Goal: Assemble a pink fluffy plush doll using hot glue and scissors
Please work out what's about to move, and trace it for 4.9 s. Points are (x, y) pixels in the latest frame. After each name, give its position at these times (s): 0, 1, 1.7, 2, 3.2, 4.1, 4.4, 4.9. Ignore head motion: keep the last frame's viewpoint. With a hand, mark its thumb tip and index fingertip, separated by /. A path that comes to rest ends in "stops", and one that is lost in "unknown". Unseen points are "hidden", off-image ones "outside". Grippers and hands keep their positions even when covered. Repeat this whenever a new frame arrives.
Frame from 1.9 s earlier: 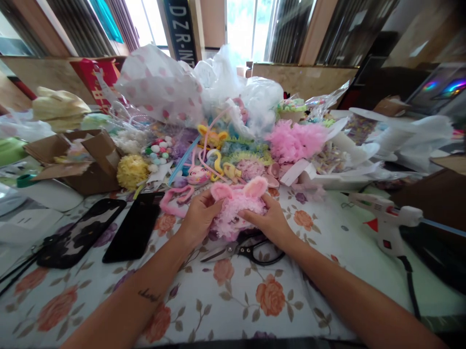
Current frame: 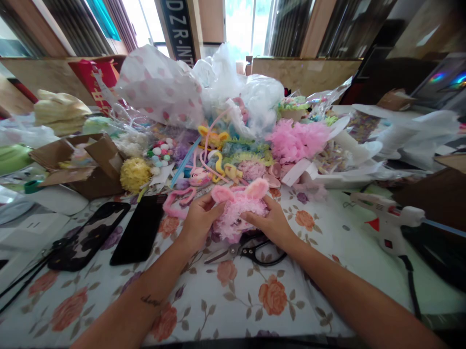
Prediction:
pink fluffy plush doll: (238, 208) (239, 211) (239, 209) (239, 209) (239, 210) (240, 211) (242, 207) (248, 206)
left hand: (232, 205)/(229, 195) (232, 203)/(230, 201) (235, 201)/(229, 197) (233, 201)/(230, 198) (235, 204)/(230, 198) (234, 205)/(230, 198) (237, 202)/(234, 196) (241, 199)/(239, 193)
right hand: (241, 213)/(245, 200) (240, 215)/(247, 208) (240, 214)/(247, 206) (241, 214)/(246, 205) (241, 215)/(245, 204) (242, 216)/(248, 207) (244, 214)/(251, 206) (248, 213)/(256, 208)

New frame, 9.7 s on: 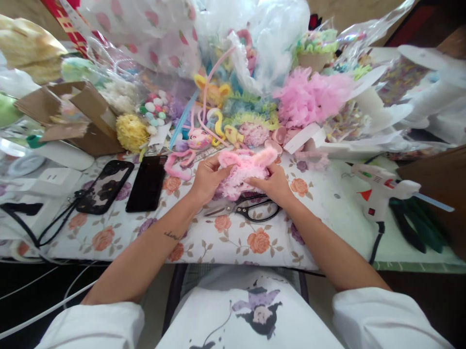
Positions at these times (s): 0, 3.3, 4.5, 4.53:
pink fluffy plush doll: (245, 172) (236, 195) (225, 175) (225, 175)
left hand: (238, 168)/(235, 163) (235, 207)/(233, 163) (229, 199)/(216, 150) (229, 198)/(216, 150)
right hand: (244, 179)/(252, 172) (225, 185)/(207, 153) (232, 179)/(202, 137) (232, 177)/(203, 137)

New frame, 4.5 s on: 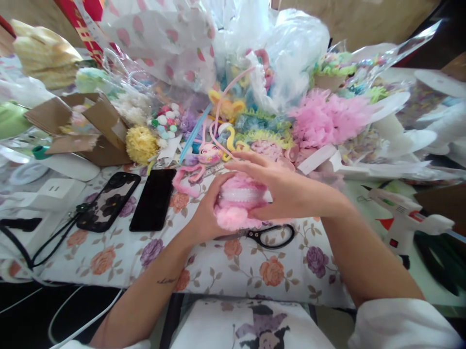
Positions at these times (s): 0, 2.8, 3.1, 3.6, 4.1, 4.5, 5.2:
pink fluffy plush doll: (243, 203) (237, 185) (249, 180) (252, 179) (255, 174) stops
plain black smartphone: (153, 199) (153, 199) (153, 199) (153, 199) (151, 198) (204, 206) (212, 209)
right hand: (252, 205)/(224, 163) (273, 174)/(262, 170) (258, 203)/(257, 181) (260, 198)/(263, 183) (292, 196)/(286, 184) (235, 239)/(227, 202) (226, 239)/(225, 196)

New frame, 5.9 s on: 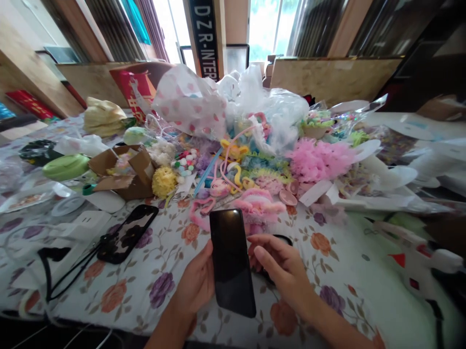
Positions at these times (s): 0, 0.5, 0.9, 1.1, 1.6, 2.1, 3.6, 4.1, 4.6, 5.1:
plain black smartphone: (232, 262) (234, 258) (231, 252) (231, 253) (230, 251) (234, 251) (226, 249) (228, 248) (235, 259) (243, 265)
left hand: (217, 241)/(237, 240) (216, 240)/(232, 232) (214, 238)/(230, 232) (214, 239)/(230, 232) (213, 239)/(230, 232) (218, 237)/(232, 231) (214, 265)/(221, 221) (216, 266)/(222, 220) (222, 277)/(235, 236) (230, 284)/(243, 237)
right hand: (257, 252)/(248, 245) (257, 264)/(247, 243) (253, 276)/(246, 243) (250, 277)/(247, 241) (249, 277)/(245, 242) (245, 260)/(240, 265) (256, 291)/(244, 277) (258, 292)/(244, 278) (264, 281)/(253, 263) (264, 258)/(253, 240)

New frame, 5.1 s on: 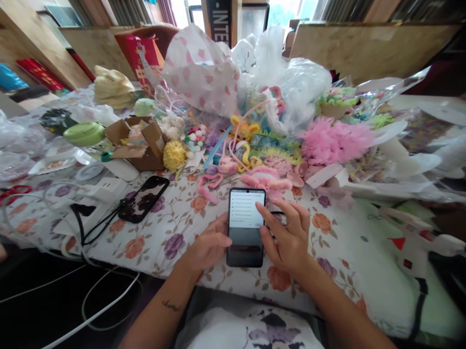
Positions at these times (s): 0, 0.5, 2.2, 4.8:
plain black smartphone: (246, 228) (247, 226) (185, 197) (180, 197)
pink fuzzy pipe cleaner piece: (208, 186) (208, 186) (208, 186) (347, 228)
left hand: (233, 242)/(247, 206) (236, 241)/(249, 206) (173, 181)/(187, 181) (236, 207)/(239, 205)
right hand: (266, 225)/(257, 206) (267, 224)/(258, 203) (277, 231)/(273, 215) (371, 218)/(371, 209)

